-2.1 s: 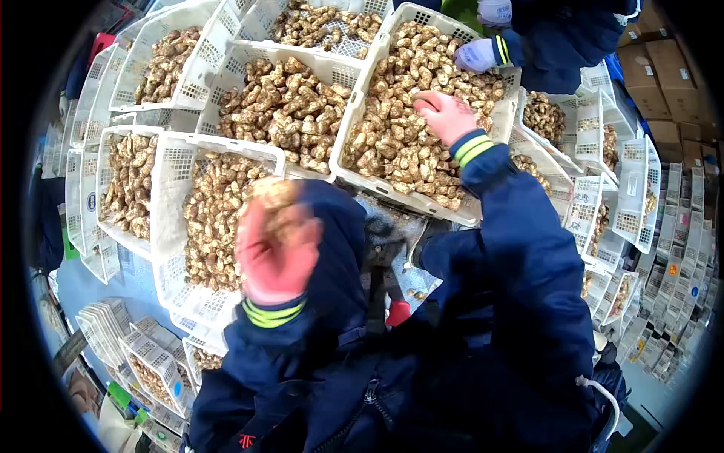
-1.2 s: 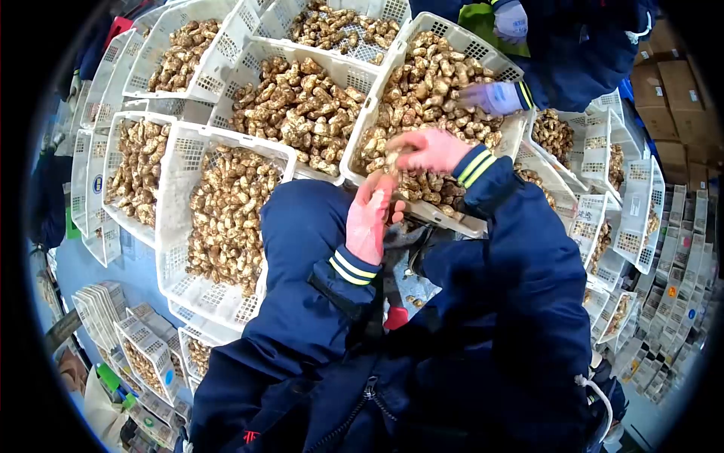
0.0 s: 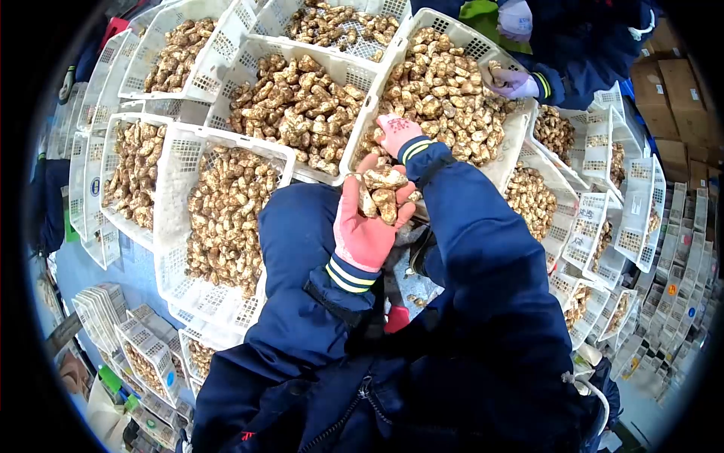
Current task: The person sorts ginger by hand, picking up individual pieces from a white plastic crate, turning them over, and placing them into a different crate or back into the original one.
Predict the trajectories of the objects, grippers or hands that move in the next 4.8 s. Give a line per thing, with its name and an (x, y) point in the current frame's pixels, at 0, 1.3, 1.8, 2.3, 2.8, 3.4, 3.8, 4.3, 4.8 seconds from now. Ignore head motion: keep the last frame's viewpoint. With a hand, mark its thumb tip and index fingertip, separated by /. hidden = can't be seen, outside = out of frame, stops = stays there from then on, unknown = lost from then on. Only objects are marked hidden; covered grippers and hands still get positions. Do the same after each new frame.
handful of ginger pieces: (381, 193) (532, 251) hidden hidden hidden hidden hidden hidden hidden
pale ginger piece: hidden (581, 265) (580, 256) (552, 241) hidden hidden hidden hidden hidden
left hand: (347, 177)/(376, 157) (515, 238)/(523, 231) (477, 233)/(493, 232) (456, 225)/(473, 226) (440, 220)/(458, 221) (405, 211)/(423, 208) (419, 207)/(434, 205) (413, 212)/(429, 208) (414, 207)/(425, 202)
right hand: (381, 132)/(380, 121) (589, 274)/(583, 246) (589, 270)/(575, 245) (550, 251)/(554, 229) (545, 189)/(536, 180) (476, 124)/(500, 118) (413, 144)/(437, 122) (469, 144)/(475, 136) (423, 156)/(426, 142)

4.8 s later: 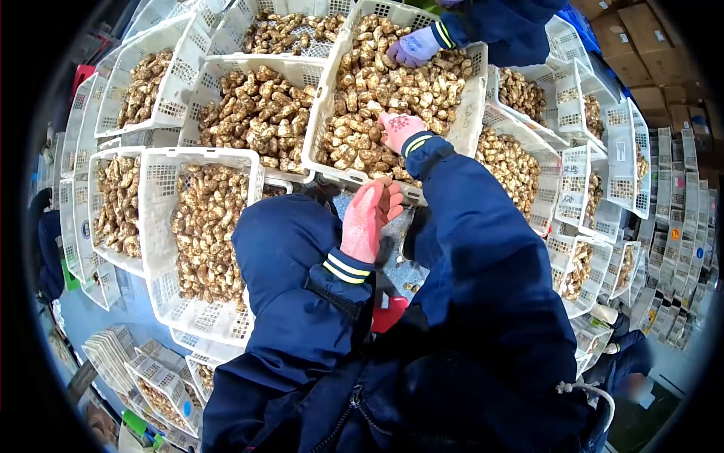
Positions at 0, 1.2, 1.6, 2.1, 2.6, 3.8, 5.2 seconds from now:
handful of ginger pieces: hidden (363, 190) (358, 188) (360, 190) (366, 193) (454, 201) hidden
left hand: (376, 182)/(388, 177) (355, 183)/(356, 175) (354, 182)/(350, 170) (356, 180)/(356, 167) (354, 187)/(355, 173) (449, 188)/(455, 180) (408, 190)/(417, 186)
right hand: (384, 137)/(386, 122) (376, 137)/(374, 129) (380, 124)/(372, 109) (387, 134)/(379, 114) (377, 140)/(370, 127) (490, 184)/(485, 166) (423, 166)/(412, 155)

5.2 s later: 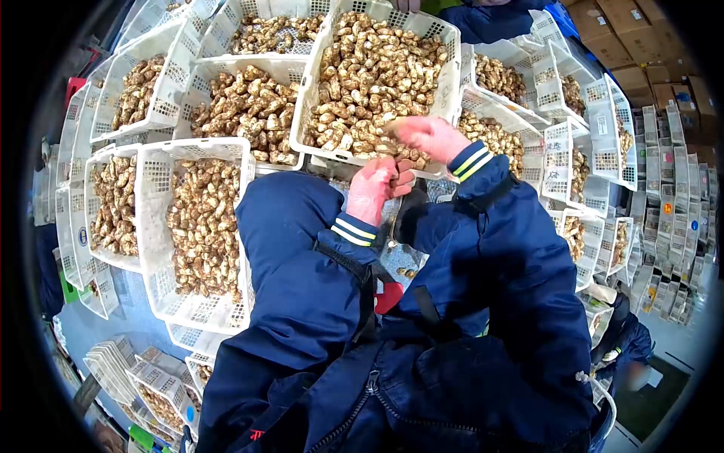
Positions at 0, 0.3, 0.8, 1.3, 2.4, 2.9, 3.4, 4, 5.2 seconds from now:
handful of ginger pieces: hidden (381, 169) (371, 159) (367, 157) (355, 158) (356, 159) (378, 168) (492, 155) hidden
pale ginger piece: hidden hidden hidden hidden hidden (381, 93) (410, 99) hidden hidden
left hand: (388, 158)/(398, 156) (376, 150)/(387, 147) (367, 146)/(380, 143) (369, 150)/(372, 140) (347, 149)/(354, 141) (331, 142)/(348, 133) (356, 145)/(376, 140) (476, 144)/(483, 145) (361, 144)/(372, 146)
right hand: (400, 134)/(391, 127) (418, 121)/(419, 113) (391, 137)/(381, 114) (398, 114)/(397, 107) (389, 108)/(385, 88) (381, 107)/(378, 102) (422, 100)/(405, 80) (530, 136)/(537, 123) (371, 120)/(378, 108)

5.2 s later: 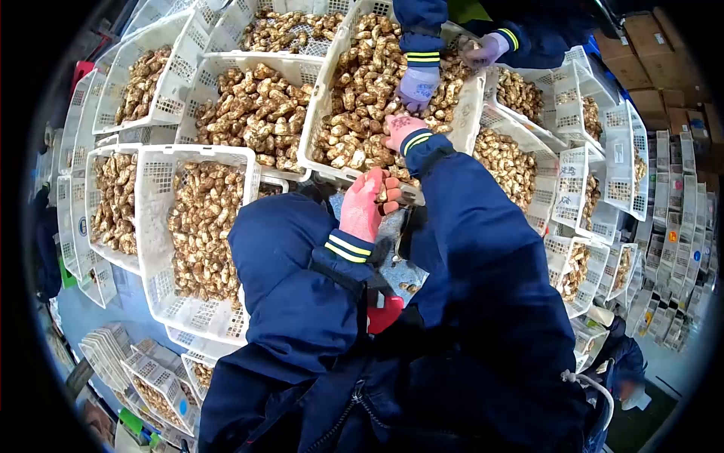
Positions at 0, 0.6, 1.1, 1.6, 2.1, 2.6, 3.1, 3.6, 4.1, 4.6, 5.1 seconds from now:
handful of ginger pieces: (381, 195) (371, 190) (365, 193) (371, 191) (374, 188) (376, 189) (379, 198) (373, 203) (367, 182) (353, 176) (354, 169)
stubby brown ginger piece: hidden hidden (370, 146) (414, 141) (413, 150) (425, 139) (345, 124) hidden hidden hidden hidden
left hand: (375, 168)/(386, 171) (360, 170)/(368, 170) (349, 171)/(357, 168) (359, 169)/(368, 165) (361, 168)/(369, 164) (365, 168)/(375, 168) (369, 173)/(374, 171) (360, 172)/(364, 175) (374, 176)/(374, 166) (348, 166)/(343, 153) (352, 163)/(354, 152)
right hand: (386, 136)/(394, 122) (412, 131)/(404, 119) (369, 141)/(370, 136) (433, 130)/(408, 119) (426, 128)/(404, 128) (445, 113)/(413, 116) (370, 110)/(353, 95) (369, 140)/(384, 129) (390, 150)/(382, 144) (391, 134)/(389, 124) (379, 164)/(366, 130)

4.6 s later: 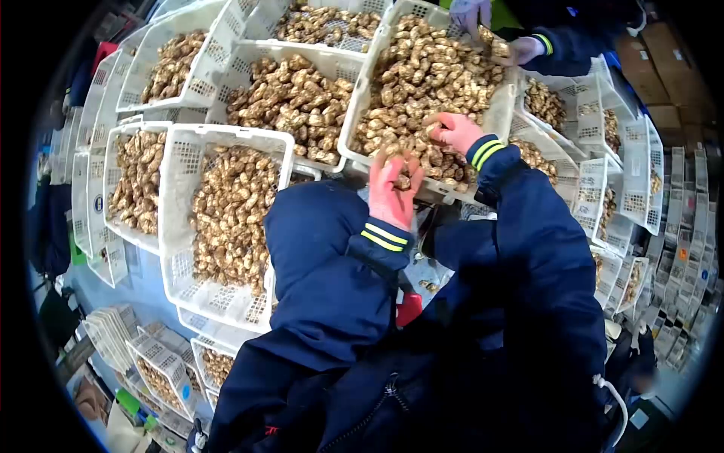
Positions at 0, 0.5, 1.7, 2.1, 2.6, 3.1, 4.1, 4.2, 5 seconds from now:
brown ginger piece: hidden hidden (453, 107) (329, 106) hidden hidden hidden hidden hidden
handful of ginger pieces: hidden hidden hidden hidden hidden hidden (441, 172) (437, 174) (443, 157)
left hand: (393, 157)/(388, 145) (399, 154)/(401, 144) (408, 165)/(399, 149) (413, 166)/(406, 154) (382, 155)/(418, 166) (422, 161)/(446, 162) (422, 153)/(435, 155) (428, 152)/(443, 159) (426, 137)/(443, 141)
right hand: (431, 131)/(428, 122) (430, 156)/(415, 123) (456, 114)/(442, 92) (368, 116)/(360, 83) (407, 171)/(407, 133) (518, 140)/(530, 123) (447, 147)/(432, 143) (435, 124)/(433, 124) (451, 105)/(457, 105)

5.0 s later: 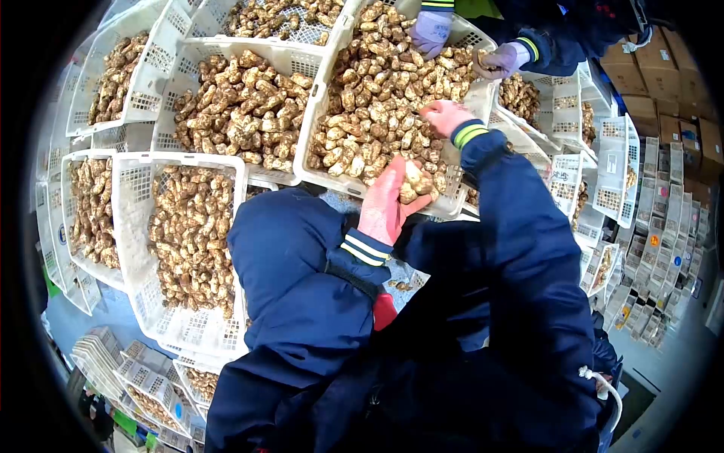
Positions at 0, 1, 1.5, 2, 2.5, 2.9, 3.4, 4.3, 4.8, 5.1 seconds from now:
handful of ginger pieces: (414, 181) (379, 185) (384, 190) (380, 183) (394, 194) (414, 216) (513, 231) hidden hidden hidden
brown ginger piece: hidden (401, 105) (178, 239) hidden hidden hidden hidden hidden hidden hidden
small ginger piece: hidden hidden hidden hidden hidden hidden hidden (421, 195) (162, 308) hidden
left hand: (395, 159)/(413, 161) (372, 172)/(373, 164) (379, 173)/(382, 166) (374, 169)/(371, 161) (385, 174)/(388, 167) (407, 192)/(410, 181) (514, 221)/(514, 206) (413, 204)/(415, 190) (154, 319)/(162, 275) (339, 241)/(373, 215)
right hand: (422, 109)/(427, 106) (401, 115)/(402, 104) (372, 76)/(375, 77) (406, 131)/(401, 127) (398, 157)/(404, 143) (503, 176)/(485, 142) (562, 190)/(564, 177) (441, 191)/(423, 160) (439, 170)/(440, 159) (442, 169)/(439, 162)

